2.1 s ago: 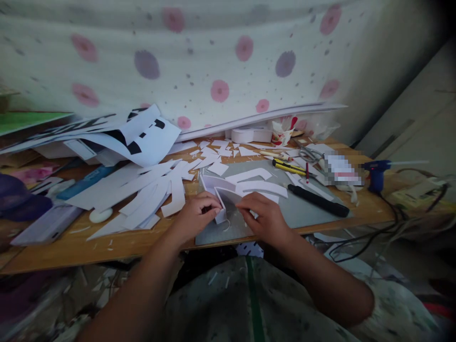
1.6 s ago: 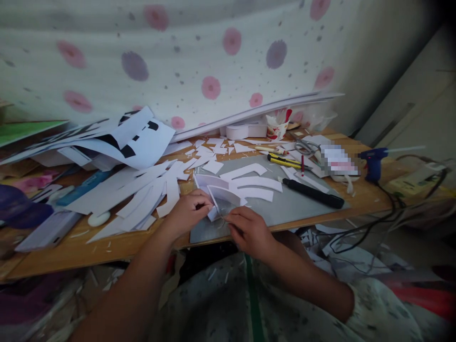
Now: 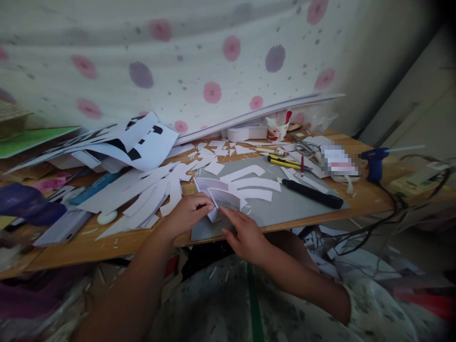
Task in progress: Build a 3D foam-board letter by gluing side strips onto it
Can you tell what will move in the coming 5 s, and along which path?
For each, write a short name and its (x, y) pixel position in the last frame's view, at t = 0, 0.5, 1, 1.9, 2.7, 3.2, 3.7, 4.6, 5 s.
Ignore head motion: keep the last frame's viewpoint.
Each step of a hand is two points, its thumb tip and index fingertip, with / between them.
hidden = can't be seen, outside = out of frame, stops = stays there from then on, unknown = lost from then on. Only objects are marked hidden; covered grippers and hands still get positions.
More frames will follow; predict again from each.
short white foam strip: (213, 200) (213, 201) (214, 202) (213, 204) (214, 207) (215, 210) (270, 250) (232, 231) (229, 230)
blue hot glue gun: (374, 161) (374, 161) (374, 161) (374, 161) (374, 154) (401, 162) (294, 225) (288, 244) (285, 253)
right hand: (226, 231)/(217, 209) (228, 233)/(216, 210) (228, 230)/(218, 210) (241, 233)/(229, 217) (365, 153)/(371, 153) (370, 170)/(367, 169) (277, 238)/(272, 229) unknown

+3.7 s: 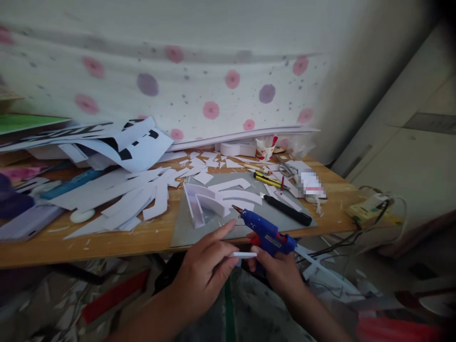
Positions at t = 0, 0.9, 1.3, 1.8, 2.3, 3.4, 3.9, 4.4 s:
short white foam strip: (244, 255) (212, 235) (210, 235) (200, 233) (199, 234) (203, 230) stops
blue hot glue gun: (267, 235) (260, 251) (256, 259) (263, 254) (262, 254) (259, 255) (251, 260) (253, 261)
left hand: (231, 257)/(239, 254) (202, 238)/(204, 239) (201, 240)/(203, 237) (190, 237)/(188, 234) (193, 236)/(188, 235) (199, 240)/(193, 249) stops

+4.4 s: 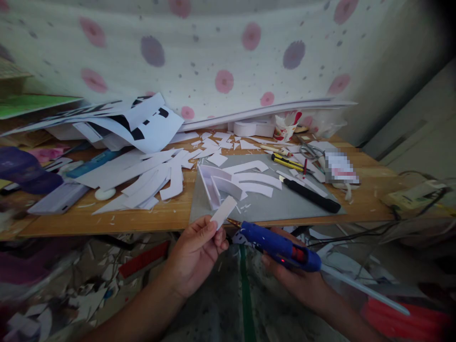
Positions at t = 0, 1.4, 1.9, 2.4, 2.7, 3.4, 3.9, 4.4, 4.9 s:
short white foam strip: (223, 212) hidden hidden (208, 206) (248, 184) (217, 187) (215, 187) (212, 186) (209, 192)
blue hot glue gun: (280, 248) (380, 159) (369, 164) (371, 172) stops
right hand: (263, 257)/(267, 261) (367, 161)/(371, 162) (361, 165)/(368, 165) unknown

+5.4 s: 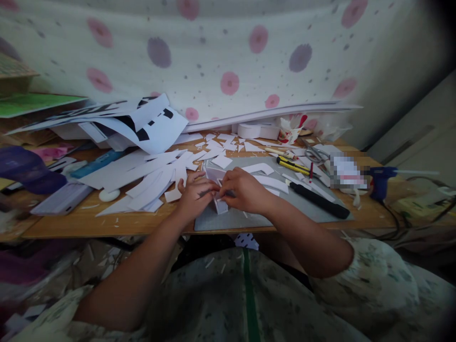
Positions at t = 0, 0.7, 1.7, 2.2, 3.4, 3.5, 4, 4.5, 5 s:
short white foam strip: (215, 198) (216, 199) (222, 191) stops
left hand: (211, 191)/(219, 191) (213, 191)/(219, 192) (213, 191)/(218, 190) (211, 208)/(220, 201) (206, 213)/(223, 203) (206, 213)/(223, 202) (205, 213)/(216, 201) (207, 209)/(213, 208) (208, 207)/(213, 209)
right hand: (224, 197)/(218, 199) (224, 199)/(221, 202) (229, 193)/(223, 193) (230, 212)/(225, 198) (234, 219)/(223, 199) (234, 220)/(223, 199) (233, 215)/(225, 197) (232, 217)/(222, 201) (232, 219)/(222, 202)

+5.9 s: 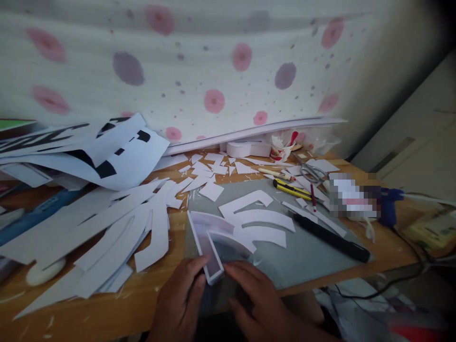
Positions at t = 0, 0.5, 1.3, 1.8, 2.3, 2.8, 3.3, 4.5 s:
white foam-board letter: (232, 229) (236, 237) (252, 217) (309, 258) (277, 236) (261, 225) (244, 218) (244, 221)
short white foam strip: (215, 254) (213, 259) (223, 181) (279, 171) (256, 185) (244, 192) (231, 190) (231, 192)
left hand: (201, 276)/(211, 259) (198, 254)/(201, 254) (214, 195)/(206, 196) (255, 232)/(267, 215) (273, 326)/(258, 263) (251, 330)/(249, 296) (236, 272)/(236, 257) (228, 278)/(227, 263)
right hand: (239, 302)/(224, 268) (291, 270)/(279, 257) (318, 284)/(308, 267) (361, 286)/(336, 265) unknown

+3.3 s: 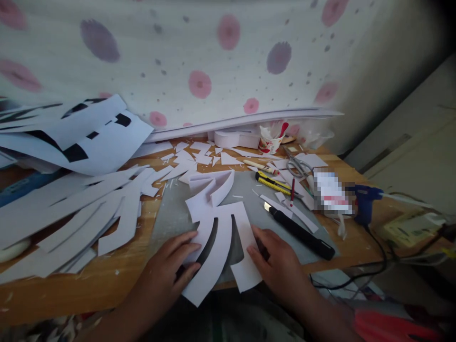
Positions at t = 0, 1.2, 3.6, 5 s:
left hand: (195, 263)/(199, 248) (187, 268)/(188, 254) (167, 184)/(173, 181) unknown
right hand: (252, 248)/(248, 228) (245, 293)/(245, 261) (257, 144)/(252, 143) (111, 194)/(100, 192)

